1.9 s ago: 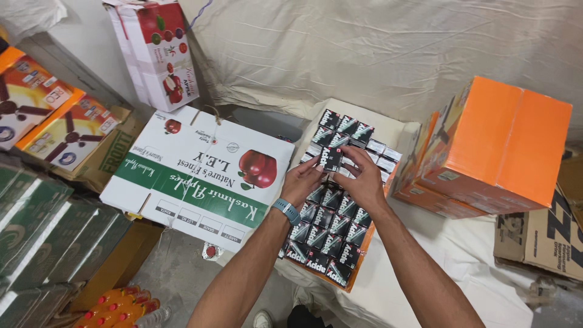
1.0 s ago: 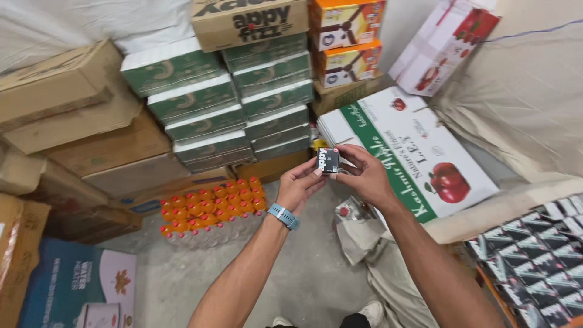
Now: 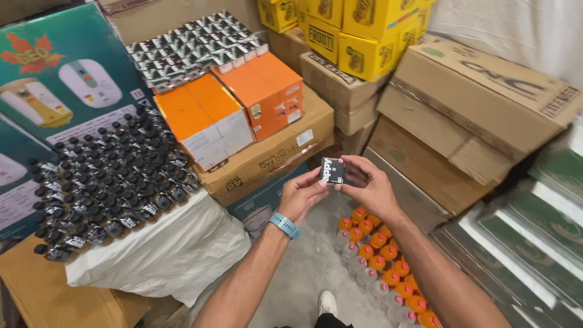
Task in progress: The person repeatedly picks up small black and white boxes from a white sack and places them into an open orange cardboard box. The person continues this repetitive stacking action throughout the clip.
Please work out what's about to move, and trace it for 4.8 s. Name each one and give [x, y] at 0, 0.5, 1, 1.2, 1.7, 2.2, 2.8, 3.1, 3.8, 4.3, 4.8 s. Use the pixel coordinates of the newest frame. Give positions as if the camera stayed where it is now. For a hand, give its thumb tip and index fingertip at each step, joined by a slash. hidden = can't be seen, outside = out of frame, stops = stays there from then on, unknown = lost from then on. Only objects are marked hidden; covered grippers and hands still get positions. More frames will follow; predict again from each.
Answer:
small black Appy juice carton: [332, 170] [268, 114] [268, 71] [276, 71] [270, 64] stops
left hand: [328, 181]/[322, 167] [266, 121]/[259, 115] [270, 77]/[261, 65] [278, 79]/[262, 69] [276, 71]/[256, 64] [267, 68]/[255, 58] [271, 96]/[278, 69] [294, 135]/[311, 111] outside unknown
right hand: [336, 189]/[343, 157] [269, 126]/[272, 98] [272, 82]/[273, 62] [280, 78]/[279, 59] [274, 69]/[272, 54] [280, 62]/[278, 49] [310, 84]/[312, 67] [333, 139]/[345, 118] outside unknown

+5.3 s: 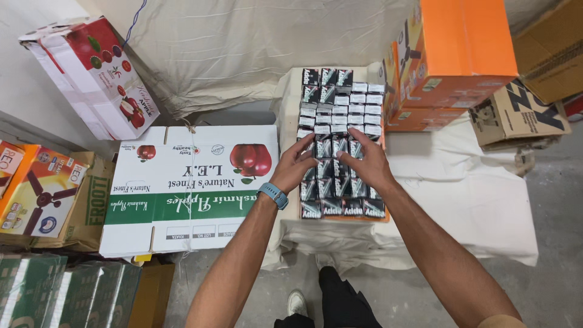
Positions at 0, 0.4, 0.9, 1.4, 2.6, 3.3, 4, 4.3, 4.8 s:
small black Appy juice carton: [327, 95] [327, 95] [327, 101] [309, 108] outside outside hidden hidden hidden
left hand: [317, 162]/[314, 133] [328, 130]/[322, 110] [325, 123]/[318, 111] [305, 121]/[296, 112] outside outside unknown
right hand: [338, 154]/[349, 126] [327, 115]/[331, 90] [325, 122]/[330, 102] [316, 127]/[317, 94] outside outside unknown

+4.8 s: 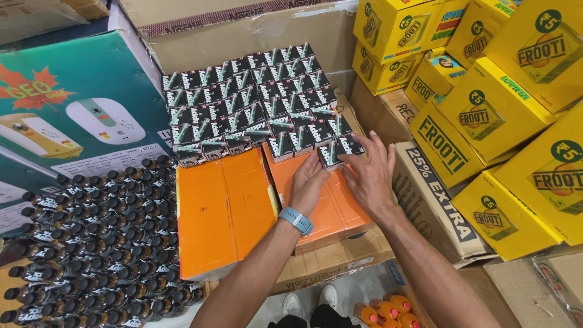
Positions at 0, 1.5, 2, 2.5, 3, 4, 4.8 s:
small black Appy juice carton: [331, 154] [331, 167] stops
left hand: [333, 173]/[315, 150] [357, 310]/[395, 271] outside unknown
right hand: [341, 167]/[340, 159] outside/[444, 301] outside unknown

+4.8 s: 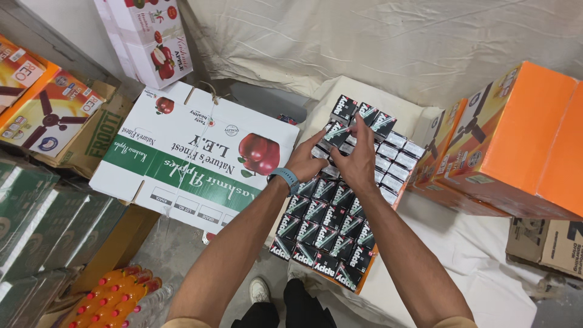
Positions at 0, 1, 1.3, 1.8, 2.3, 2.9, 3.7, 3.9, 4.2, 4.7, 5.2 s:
small black Appy juice carton: [337, 135] [92, 236] outside outside outside outside outside outside outside outside outside
left hand: [328, 164]/[326, 128] [101, 248]/[85, 229] outside outside outside outside outside outside unknown
right hand: [334, 149]/[357, 113] [100, 263]/[66, 213] outside outside outside outside outside outside outside outside outside

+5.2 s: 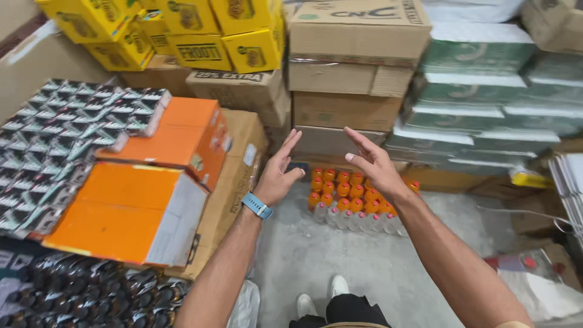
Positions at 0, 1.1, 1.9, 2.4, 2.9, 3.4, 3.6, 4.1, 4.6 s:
small black Appy juice carton: hidden outside outside outside outside outside outside outside [574, 206]
left hand: [301, 174]/[302, 132] outside outside outside outside outside outside outside [562, 224]/[529, 210]
right hand: [346, 158]/[346, 128] outside outside outside outside outside outside outside outside

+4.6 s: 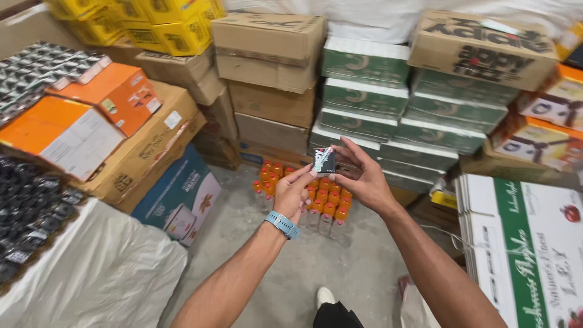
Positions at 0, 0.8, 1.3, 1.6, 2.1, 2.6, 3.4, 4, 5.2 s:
small black Appy juice carton: [324, 160] [140, 110] [97, 100] [88, 99] [75, 95] [82, 93] [82, 93] hidden hidden
left hand: [316, 174]/[310, 166] [139, 120]/[136, 122] [95, 99]/[81, 96] [84, 96]/[73, 97] [54, 87]/[54, 94] [66, 72]/[50, 56] [222, 129]/[244, 98] [373, 309]/[429, 291] outside
right hand: [330, 179]/[341, 137] [144, 114]/[137, 82] [104, 105]/[93, 92] [96, 98]/[87, 93] [84, 92]/[78, 90] [103, 69]/[95, 53] [258, 144]/[282, 126] outside outside

